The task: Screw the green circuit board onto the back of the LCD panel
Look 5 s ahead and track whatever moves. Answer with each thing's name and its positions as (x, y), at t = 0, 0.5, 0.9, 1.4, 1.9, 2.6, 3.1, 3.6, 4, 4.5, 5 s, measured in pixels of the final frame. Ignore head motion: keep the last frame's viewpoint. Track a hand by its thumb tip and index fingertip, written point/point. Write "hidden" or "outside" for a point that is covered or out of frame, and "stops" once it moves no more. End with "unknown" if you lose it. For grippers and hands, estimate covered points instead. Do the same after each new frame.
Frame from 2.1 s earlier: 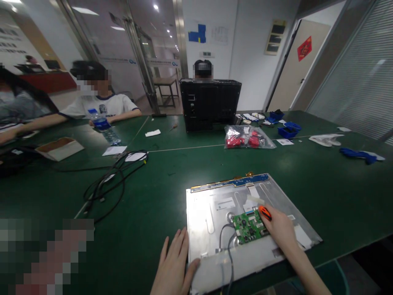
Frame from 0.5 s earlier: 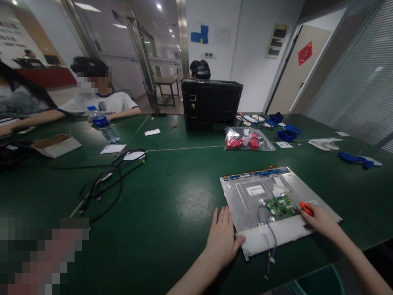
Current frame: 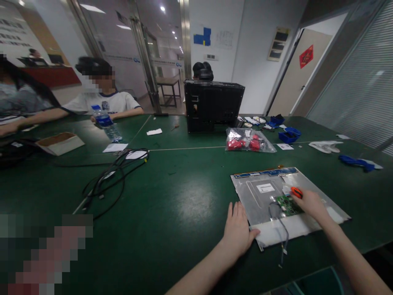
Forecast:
silver LCD panel: (284, 205) (287, 201) (292, 200) (292, 199) (292, 199) (304, 195) (316, 187) (325, 183) (315, 189) (283, 209) (268, 217)
orange and black screwdriver: (297, 193) (286, 192) (285, 195) (304, 208) (303, 209) (288, 205) (294, 203) (311, 193) (290, 200) (237, 227) (212, 234)
left hand: (260, 230)/(245, 205) (268, 225)/(253, 202) (273, 224)/(256, 200) (274, 222)/(258, 200) (274, 221)/(257, 201) (284, 221)/(271, 198) (273, 244)/(265, 220) (232, 275)/(230, 249) (231, 275)/(228, 250) (208, 248)/(214, 223) (218, 194)/(223, 189)
right hand: (289, 194)/(291, 195) (280, 192)/(283, 197) (283, 196)/(282, 194) (298, 208)/(296, 207) (300, 211)/(297, 208) (280, 203)/(282, 203) (294, 204)/(295, 206) (313, 194)/(313, 198) (293, 202)/(292, 205) (248, 228)/(241, 229) (219, 240)/(214, 239)

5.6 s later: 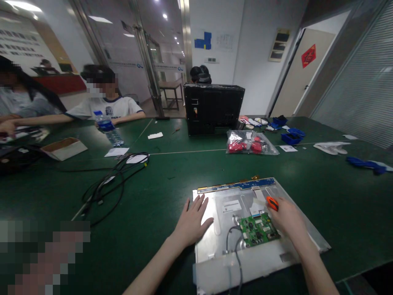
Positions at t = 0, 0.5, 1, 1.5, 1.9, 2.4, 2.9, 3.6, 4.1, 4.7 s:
silver LCD panel: (251, 230) (215, 235) (196, 239) stops
orange and black screwdriver: (273, 204) (264, 214) (244, 221) (228, 227) (228, 231) (230, 235) (232, 241) (235, 227) (192, 213) (218, 198)
left hand: (213, 218)/(209, 199) (174, 223)/(177, 204) (165, 216)/(168, 215) (177, 229)/(180, 227) (176, 231)/(180, 233) (179, 234)/(180, 236) (180, 230)/(180, 235) (181, 224)/(183, 228) (178, 227)/(181, 228) (176, 249)/(174, 251)
right hand: (270, 203)/(269, 205) (263, 213)/(260, 205) (245, 225)/(239, 212) (228, 232)/(218, 223) (229, 236)/(221, 230) (231, 240)/(222, 234) (232, 247)/(223, 240) (236, 229)/(229, 228) (189, 220)/(191, 217) (213, 197)/(212, 200)

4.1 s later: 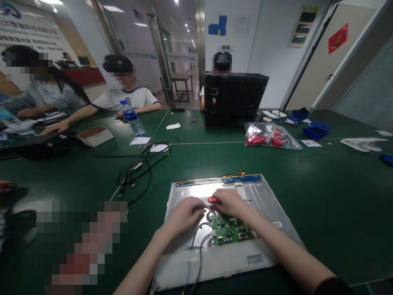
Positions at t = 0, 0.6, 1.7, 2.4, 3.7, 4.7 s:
green circuit board: (232, 229) (232, 229) (231, 228) (231, 221) (230, 228) (231, 228)
orange and black screwdriver: (214, 200) (241, 187) (240, 203) (240, 195) (238, 204) (247, 190)
left hand: (203, 211)/(206, 213) (203, 231)/(202, 233) (205, 227)/(203, 225) (209, 222)/(206, 226) (210, 227)/(206, 229) (209, 226)/(204, 228)
right hand: (212, 206)/(213, 203) (236, 186)/(235, 189) (235, 213)/(241, 210) (232, 205)/(240, 204) (235, 216)/(241, 212) (244, 171)/(236, 186)

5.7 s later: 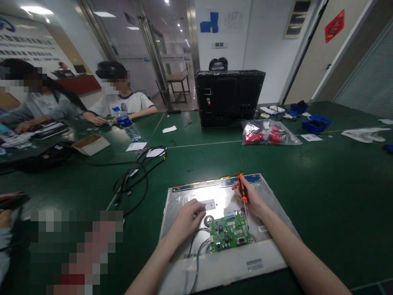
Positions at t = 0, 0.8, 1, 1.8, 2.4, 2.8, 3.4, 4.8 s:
orange and black screwdriver: (243, 192) (243, 193) (243, 191) (242, 193) (241, 192) (241, 193) (240, 192) (231, 186)
left hand: (203, 212)/(205, 214) (205, 215)/(208, 218) (206, 218)/(211, 219) (210, 220)/(213, 223) (212, 222)/(212, 224) (210, 224)/(212, 223) (210, 220)/(214, 223) (209, 221)/(214, 223)
right hand: (241, 176)/(234, 189) (241, 176)/(234, 189) (241, 176)/(235, 188) (240, 177)/(234, 189) (238, 177)/(233, 190) (238, 177)/(233, 190) (238, 177)/(233, 190) (229, 181)/(235, 173)

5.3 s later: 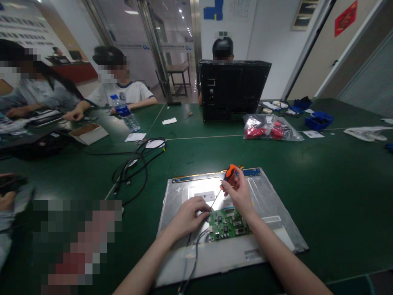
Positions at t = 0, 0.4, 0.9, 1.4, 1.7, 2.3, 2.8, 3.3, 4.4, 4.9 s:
orange and black screwdriver: (227, 178) (223, 184) (222, 186) (220, 188) (220, 188) (218, 192) (218, 190) (219, 192) (219, 189) (219, 189)
right hand: (222, 181)/(229, 169) (217, 192)/(226, 171) (216, 196)/(223, 173) (214, 197)/(222, 175) (214, 197)/(223, 175) (213, 200)/(222, 179) (215, 201)/(220, 178) (213, 200)/(219, 180) (216, 198)/(221, 177) (215, 198)/(221, 177)

